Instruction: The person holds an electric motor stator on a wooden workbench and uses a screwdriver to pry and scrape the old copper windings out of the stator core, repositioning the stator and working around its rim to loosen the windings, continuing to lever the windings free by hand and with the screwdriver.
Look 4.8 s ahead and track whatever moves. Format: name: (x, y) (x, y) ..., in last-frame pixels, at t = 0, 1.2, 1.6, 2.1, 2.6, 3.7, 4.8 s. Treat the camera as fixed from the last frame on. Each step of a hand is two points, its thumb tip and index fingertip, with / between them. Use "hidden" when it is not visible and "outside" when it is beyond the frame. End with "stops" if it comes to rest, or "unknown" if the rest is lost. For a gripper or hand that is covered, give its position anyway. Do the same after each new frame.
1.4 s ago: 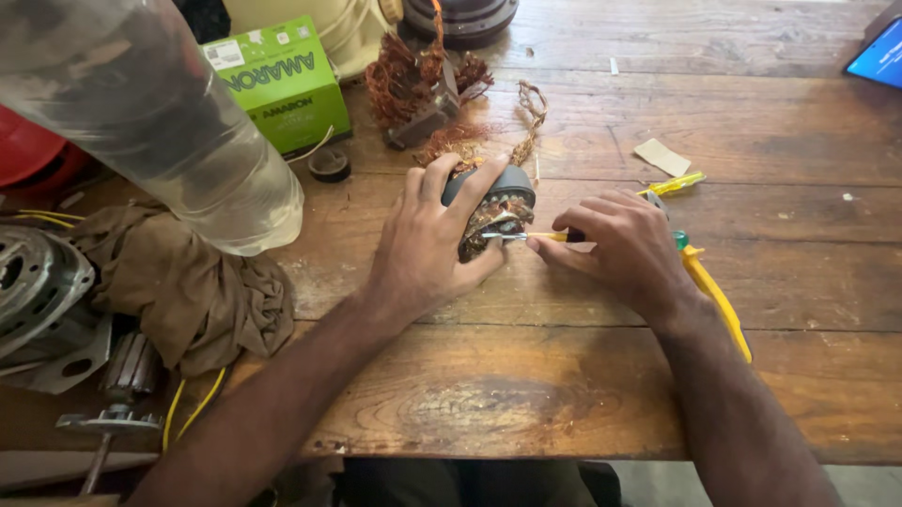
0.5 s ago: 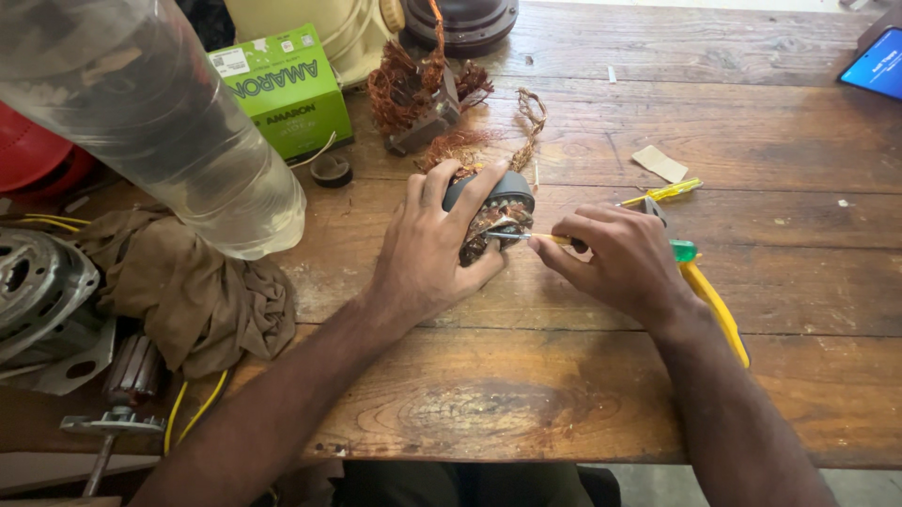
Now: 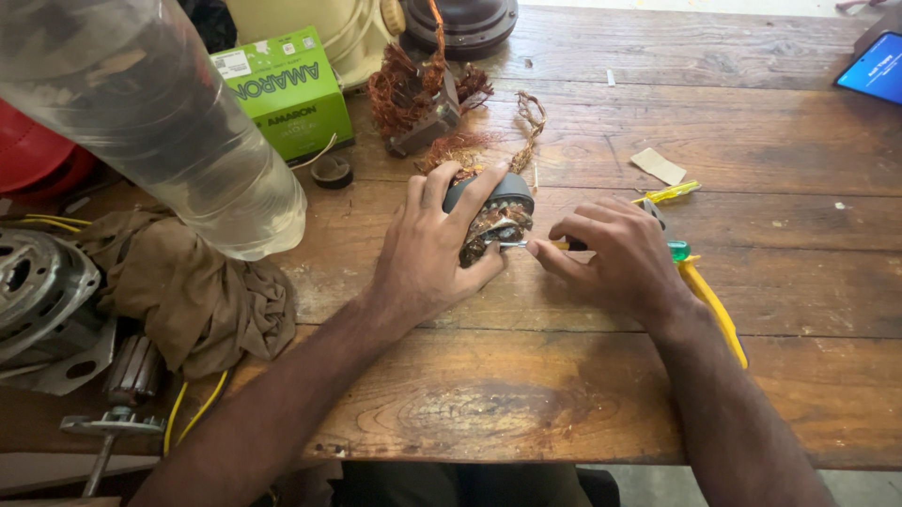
grey motor stator with copper windings: (492, 211) (498, 199) (507, 189) (505, 174) (503, 164) (493, 168) (498, 162)
green-handled screwdriver with yellow shaft: (581, 246) (599, 216) (599, 216) (595, 190) (605, 181) (596, 187) (590, 202)
left hand: (494, 253)/(495, 163) (506, 236)/(504, 158) (513, 231)/(511, 144) (508, 217)/(507, 132) (508, 206)/(484, 199) (496, 211)/(490, 184) (480, 202)/(476, 193)
right hand: (535, 246)/(556, 245) (800, 159)/(798, 155) (659, 182)/(665, 170) (565, 215)/(548, 196) (554, 191)/(565, 189) (538, 200)/(553, 198) (529, 204)/(551, 214)

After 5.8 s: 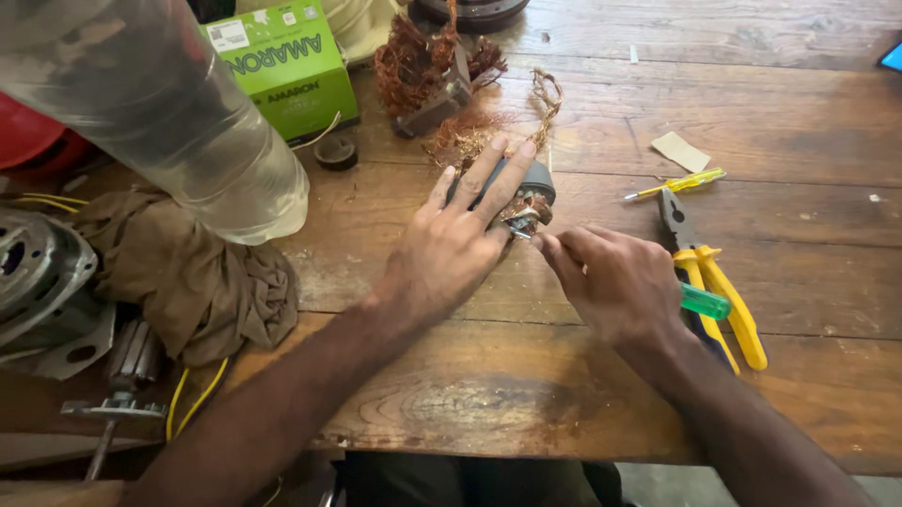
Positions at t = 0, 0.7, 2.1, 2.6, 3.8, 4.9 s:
green-handled screwdriver with yellow shaft: (617, 269) (635, 263) (646, 272) (650, 288) (624, 289) (652, 276)
left hand: (496, 240)/(504, 218) (495, 238)/(488, 220) (511, 259)/(509, 223) (500, 253)/(499, 238) (503, 259)/(504, 232) (488, 252)/(494, 222)
right hand: (539, 243)/(563, 259) (551, 235)/(574, 246) (557, 251)/(585, 261) (553, 255)/(591, 277) (545, 251)/(562, 252) (561, 252)/(590, 260)

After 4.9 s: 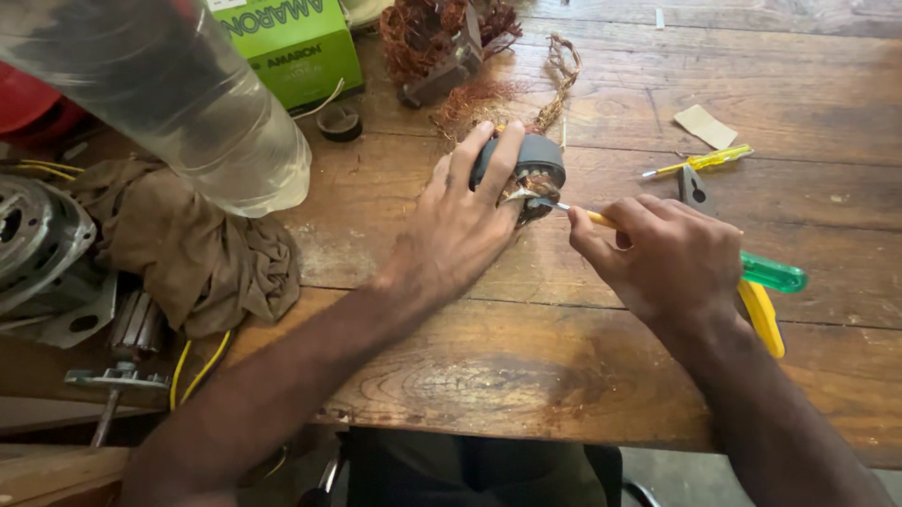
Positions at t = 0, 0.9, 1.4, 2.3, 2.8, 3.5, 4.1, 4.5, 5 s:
green-handled screwdriver with yellow shaft: (668, 242) (649, 259) (639, 252) (635, 256) (633, 249) (665, 224) (666, 223) (663, 223) (678, 198)
left hand: (497, 216)/(504, 185) (513, 228)/(504, 206) (516, 231)/(506, 200) (522, 218)/(517, 188) (519, 237)/(532, 175) (529, 234)/(517, 198) (533, 233)/(512, 219) (533, 233)/(521, 206) (533, 237)/(523, 211)
right hand: (573, 216)/(604, 225) (552, 223)/(581, 241) (555, 213)/(580, 228) (546, 215)/(567, 220) (535, 227)/(558, 223) (579, 210)/(607, 212) (578, 210)/(604, 212) (579, 210)/(605, 214) (651, 190)/(646, 192)

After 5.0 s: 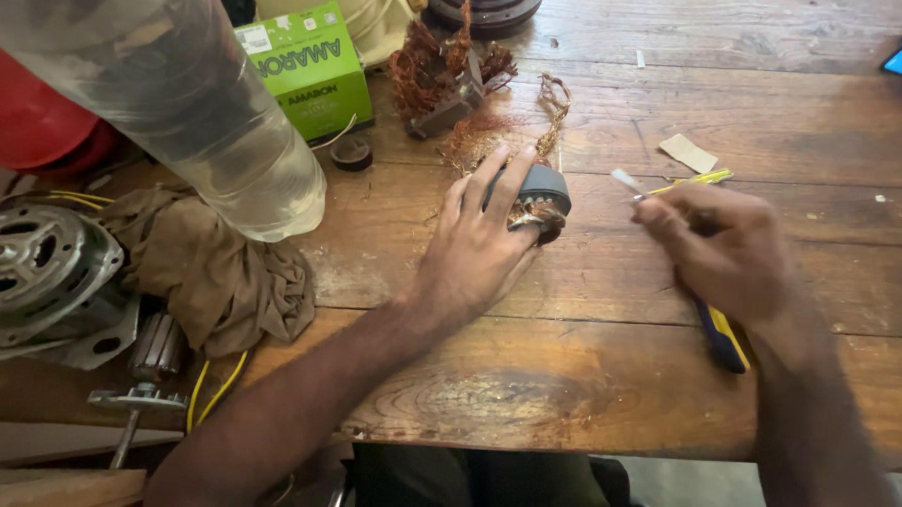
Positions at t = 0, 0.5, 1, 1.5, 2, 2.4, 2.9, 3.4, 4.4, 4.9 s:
grey motor stator with copper windings: (533, 197) (536, 196) (535, 198) (537, 195) (542, 195) stops
green-handled screwdriver with yellow shaft: (669, 218) (630, 279) (615, 334) (595, 401) (645, 343) (719, 202) (709, 189) (791, 220) (655, 289) (653, 291)
left hand: (534, 258)/(525, 233) (534, 255)/(534, 233) (534, 256)/(524, 236) (535, 257)/(528, 237) (543, 254)/(527, 227) (542, 251)/(514, 240) (538, 255)/(513, 243) (546, 253)/(523, 231) (549, 255)/(544, 218) (545, 253)/(527, 224)
right hand: (645, 211)/(639, 213) (638, 214)/(604, 200) (692, 375)/(640, 407) outside (730, 419)/(667, 433) (772, 157)/(733, 153) (744, 143)/(757, 97) (724, 189)/(687, 210) (590, 248)/(578, 237) (586, 255)/(579, 238)

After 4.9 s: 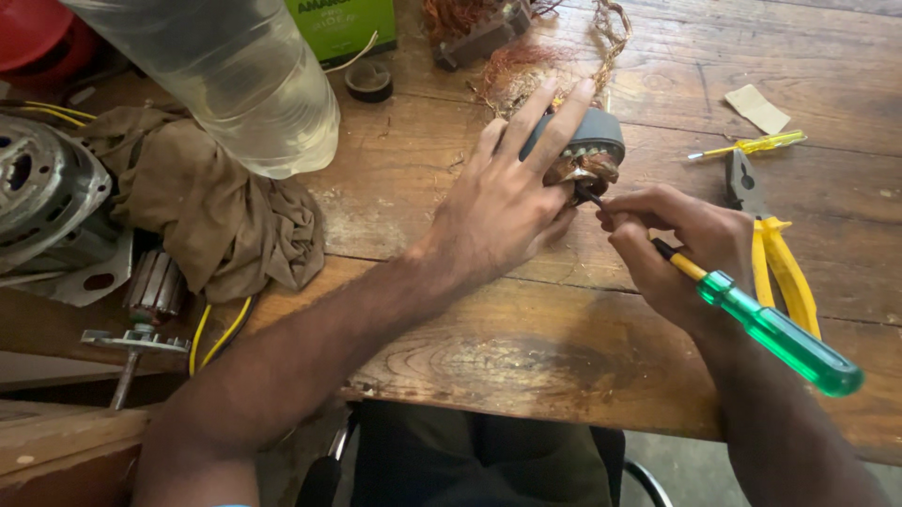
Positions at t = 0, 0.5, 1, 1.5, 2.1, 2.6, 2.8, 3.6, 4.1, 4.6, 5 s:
grey motor stator with copper windings: (581, 148) (581, 147) (578, 149) (575, 147) (571, 148) (575, 145) (580, 147) (578, 149) (577, 148) (574, 150) (559, 145)
green-handled screwdriver with yellow shaft: (692, 269) (686, 276) (696, 270) (714, 245) (691, 238) (693, 246) (674, 272) (690, 260) (683, 254) (668, 297) (709, 304)
left hand: (569, 214)/(553, 181) (566, 214)/(555, 179) (563, 213)/(544, 189) (568, 215)/(561, 176) (560, 214)/(545, 179) (567, 209)/(553, 176) (545, 196)/(555, 171) (559, 215)/(550, 186) (551, 198)/(563, 170) (563, 211)/(581, 181) (532, 192)/(578, 169)
right hand: (620, 222)/(615, 202) (619, 229)/(612, 208) (618, 224)/(608, 209) (629, 203)/(612, 198) (614, 199)/(600, 196) (620, 201)/(597, 194) (604, 219)/(586, 209) (623, 206)/(604, 200) (613, 204)/(594, 195) (604, 234)/(599, 226) (645, 219)/(631, 225)

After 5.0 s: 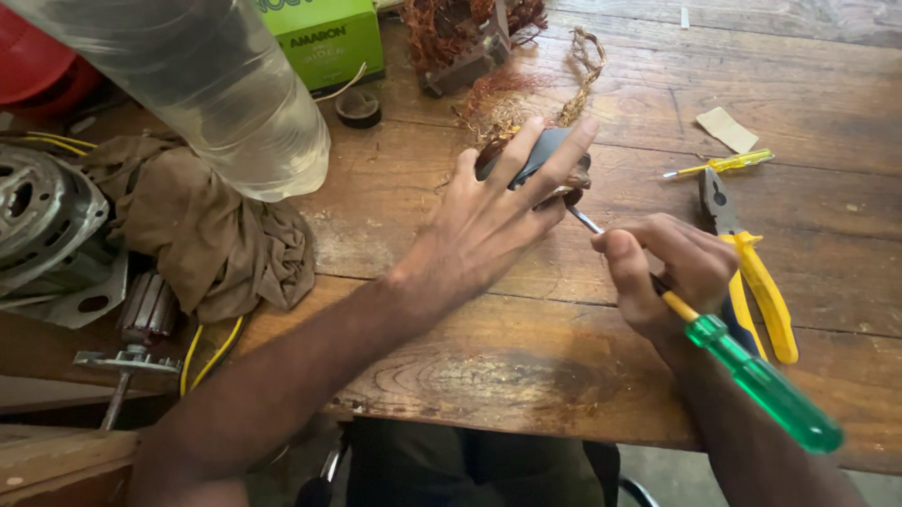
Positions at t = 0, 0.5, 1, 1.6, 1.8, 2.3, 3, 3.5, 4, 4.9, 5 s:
grey motor stator with copper windings: (538, 163) (535, 157) (538, 161) (544, 167) (542, 165) (539, 168) (531, 162) (530, 167) (548, 172) (524, 178) (525, 177)
green-handled screwdriver with yellow shaft: (684, 311) (675, 314) (680, 305) (632, 282) (635, 286) (607, 279) (623, 288) (625, 293) (607, 275) (634, 282) (644, 279)
left hand: (515, 208)/(557, 186) (505, 206)/(560, 179) (512, 208)/(560, 177) (520, 214)/(543, 192) (512, 211)/(533, 191) (515, 218)/(530, 192) (530, 232)/(543, 174) (513, 216)/(531, 178) (544, 224)/(527, 166) (529, 246)/(516, 130) (530, 244)/(515, 130)
right hand: (620, 231)/(607, 238) (617, 226)/(607, 230) (627, 216)/(616, 223) (578, 230)/(586, 215) (576, 235)/(584, 226) (563, 232)/(570, 211) (580, 222)/(585, 218) (575, 229)/(585, 223) (565, 222)/(574, 211) (575, 226)/(588, 225) (584, 223)/(593, 217)

